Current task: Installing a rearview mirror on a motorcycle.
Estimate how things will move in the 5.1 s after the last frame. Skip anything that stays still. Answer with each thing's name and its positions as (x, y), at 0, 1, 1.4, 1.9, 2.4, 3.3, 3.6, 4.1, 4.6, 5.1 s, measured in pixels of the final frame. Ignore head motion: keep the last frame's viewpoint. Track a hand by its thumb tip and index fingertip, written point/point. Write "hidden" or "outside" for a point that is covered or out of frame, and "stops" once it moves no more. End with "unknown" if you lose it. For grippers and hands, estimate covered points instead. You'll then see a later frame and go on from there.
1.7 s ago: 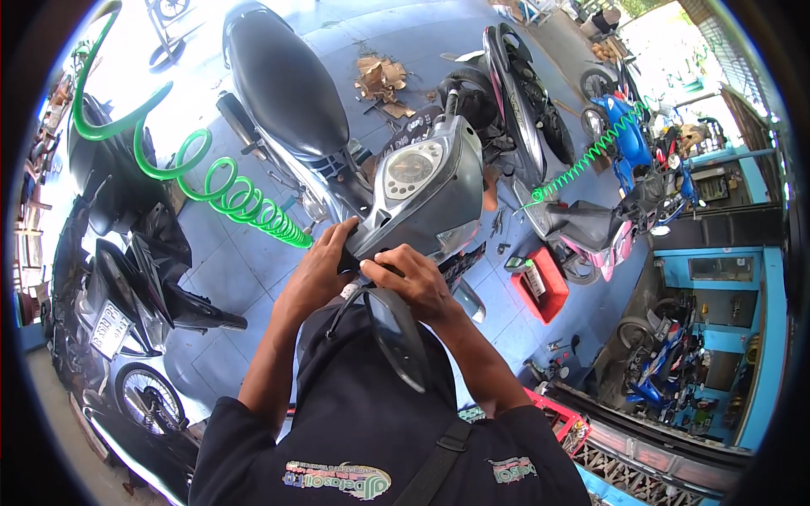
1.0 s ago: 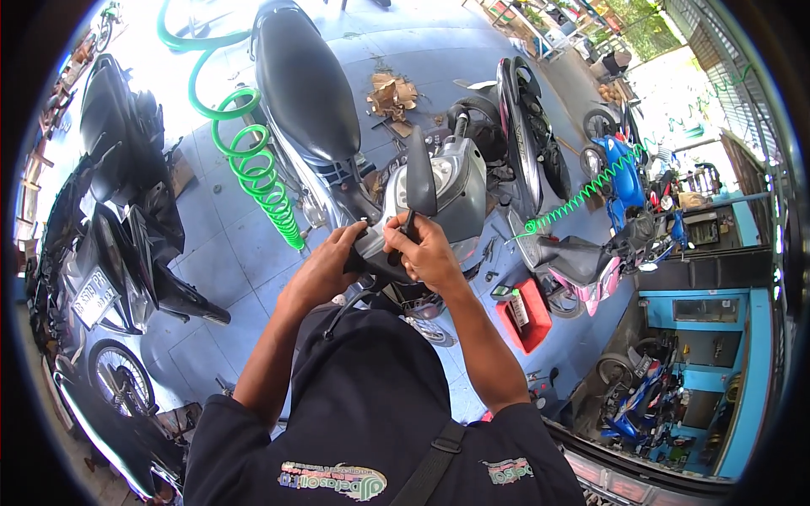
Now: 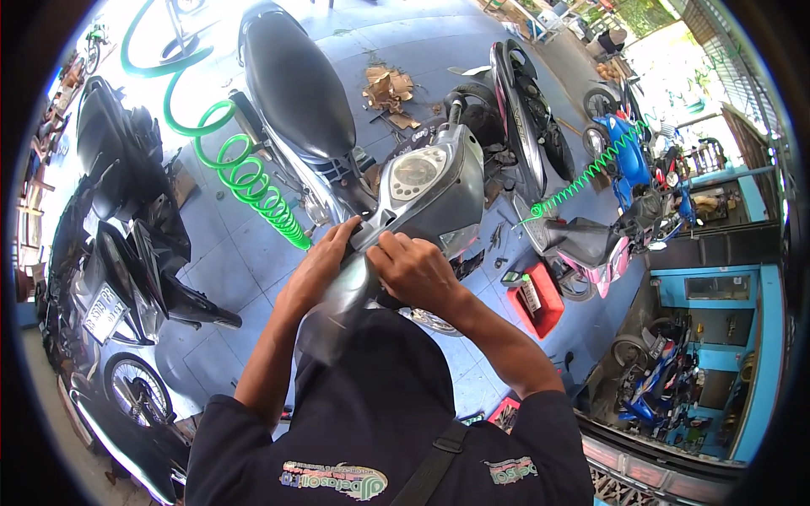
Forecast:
black rearview mirror: (339, 306) (460, 307) (431, 324) (380, 324) (336, 204) (443, 180) (475, 239) (462, 295) (376, 319) (332, 232)
left hand: (356, 268)/(355, 219) (356, 274)/(356, 220) (357, 273)/(356, 219) (356, 272)/(355, 219) (361, 275)/(357, 234) (357, 276)/(347, 224) (356, 277)/(347, 224) (357, 276)/(347, 224) (357, 271)/(346, 225) (361, 274)/(354, 235)
right hand: (370, 264)/(380, 257) (402, 275)/(397, 269) (386, 280)/(390, 264) (373, 274)/(378, 263) (364, 235)/(385, 232) (408, 212)/(393, 227) (426, 243)/(413, 233) (397, 270)/(402, 261) (378, 270)/(381, 258) (366, 244)/(381, 236)

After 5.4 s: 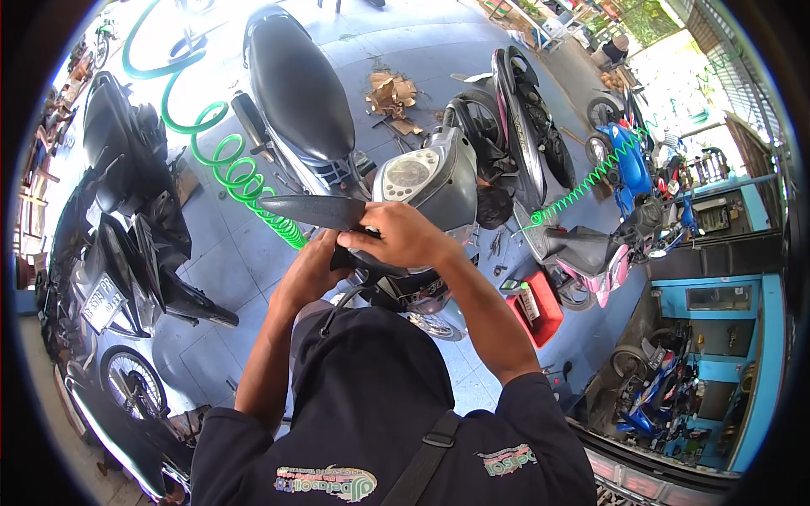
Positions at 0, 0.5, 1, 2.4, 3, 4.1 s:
black rearview mirror: (316, 211) (385, 167) (430, 184) (463, 296) (307, 280) (439, 194)
left hand: (353, 274)/(349, 236) (347, 274)/(338, 224) stops
right hand: (343, 238)/(355, 233) (379, 208)/(372, 222) (402, 215)/(386, 224) (398, 282)/(398, 272) (357, 265)/(362, 254) (413, 228)/(401, 218)

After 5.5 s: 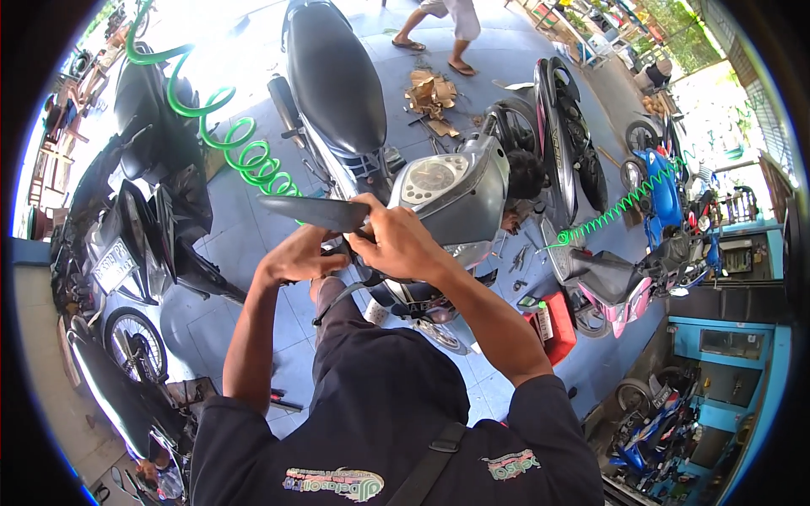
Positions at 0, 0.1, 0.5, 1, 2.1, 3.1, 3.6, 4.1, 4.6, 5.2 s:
black rearview mirror: (316, 213) (337, 192) (432, 166) (471, 204) (476, 172) stops
left hand: (344, 264)/(358, 226) (332, 231)/(346, 206) (384, 253)/(398, 238) (382, 239)/(385, 238) (365, 156)/(373, 157) (459, 124)/(469, 124) (336, 199)/(353, 203) (298, 74)/(303, 82) (317, 161)/(330, 175) (346, 115)/(364, 125)
right hand: (352, 240)/(355, 206) (354, 231)/(364, 205) (416, 227)/(418, 219) (433, 244)/(442, 242) (348, 245)/(384, 306) (347, 251)/(374, 307) (364, 241)/(394, 306) (372, 262)/(407, 309) (385, 242)/(399, 305) (390, 264)/(395, 320)

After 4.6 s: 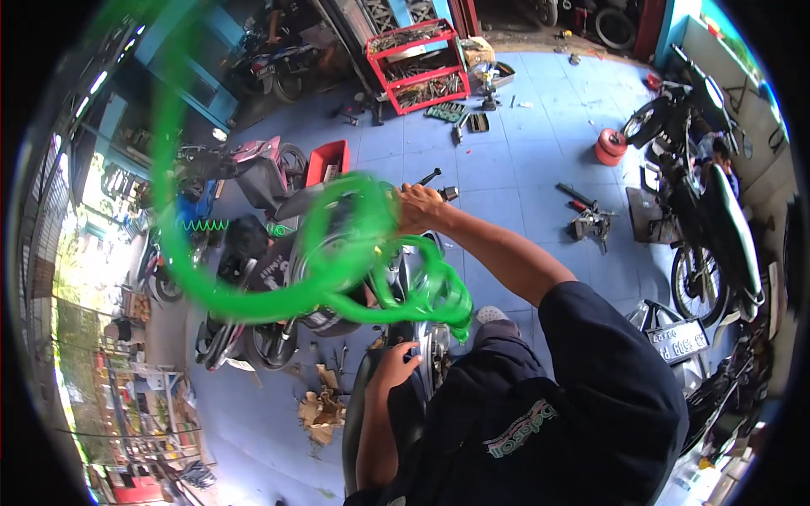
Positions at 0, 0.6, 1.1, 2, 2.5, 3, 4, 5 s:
left hand: (421, 358)/(417, 343) (374, 378)/(365, 362) (299, 310)/(287, 299) (398, 253)/(405, 255) (363, 371)/(353, 371) (366, 382)/(354, 384) stops
right hand: (383, 241)/(399, 199) (388, 224)/(405, 189) (400, 244)/(405, 195) (414, 251)/(416, 197) (418, 245)/(417, 191) (418, 244)/(418, 186) (413, 257)/(434, 202) (409, 269)/(438, 235)

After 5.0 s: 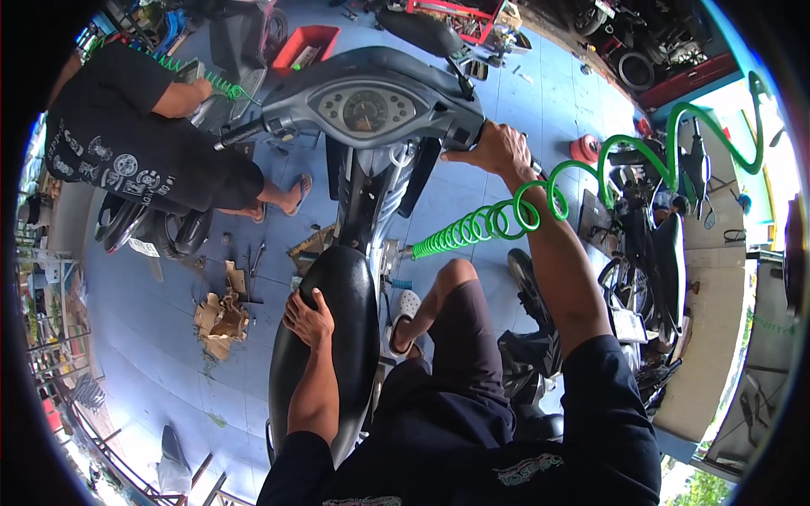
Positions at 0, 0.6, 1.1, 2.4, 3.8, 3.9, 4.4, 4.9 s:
left hand: (314, 290)/(296, 291) (315, 292)/(296, 292) (314, 290)/(295, 290) (314, 291)/(295, 291) (277, 154)/(248, 133) (277, 155)/(247, 133) (283, 153)/(251, 134) (272, 142)/(250, 134)

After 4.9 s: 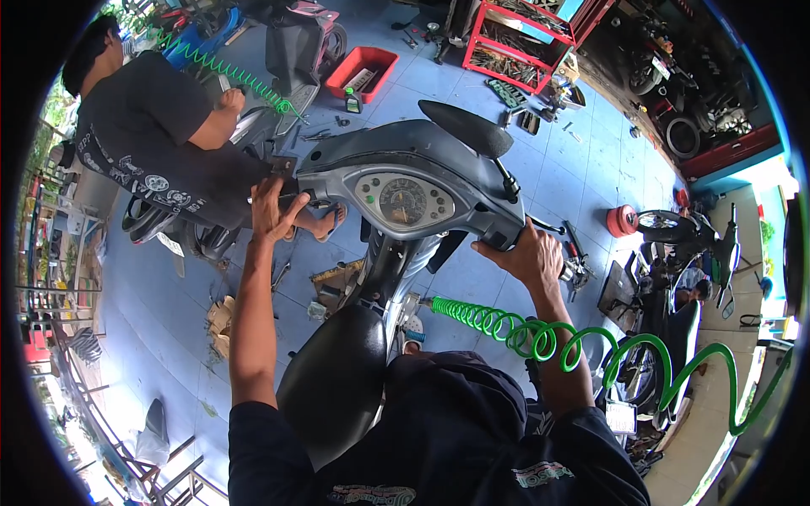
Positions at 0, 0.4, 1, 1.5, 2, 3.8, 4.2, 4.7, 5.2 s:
left hand: (309, 198)/(288, 179) (307, 200)/(288, 187) (306, 199)/(287, 182) (308, 197)/(288, 182) (309, 200)/(287, 180) (307, 196)/(287, 180) (307, 198)/(286, 184) (304, 201)/(277, 180) (447, 235)/(435, 236)

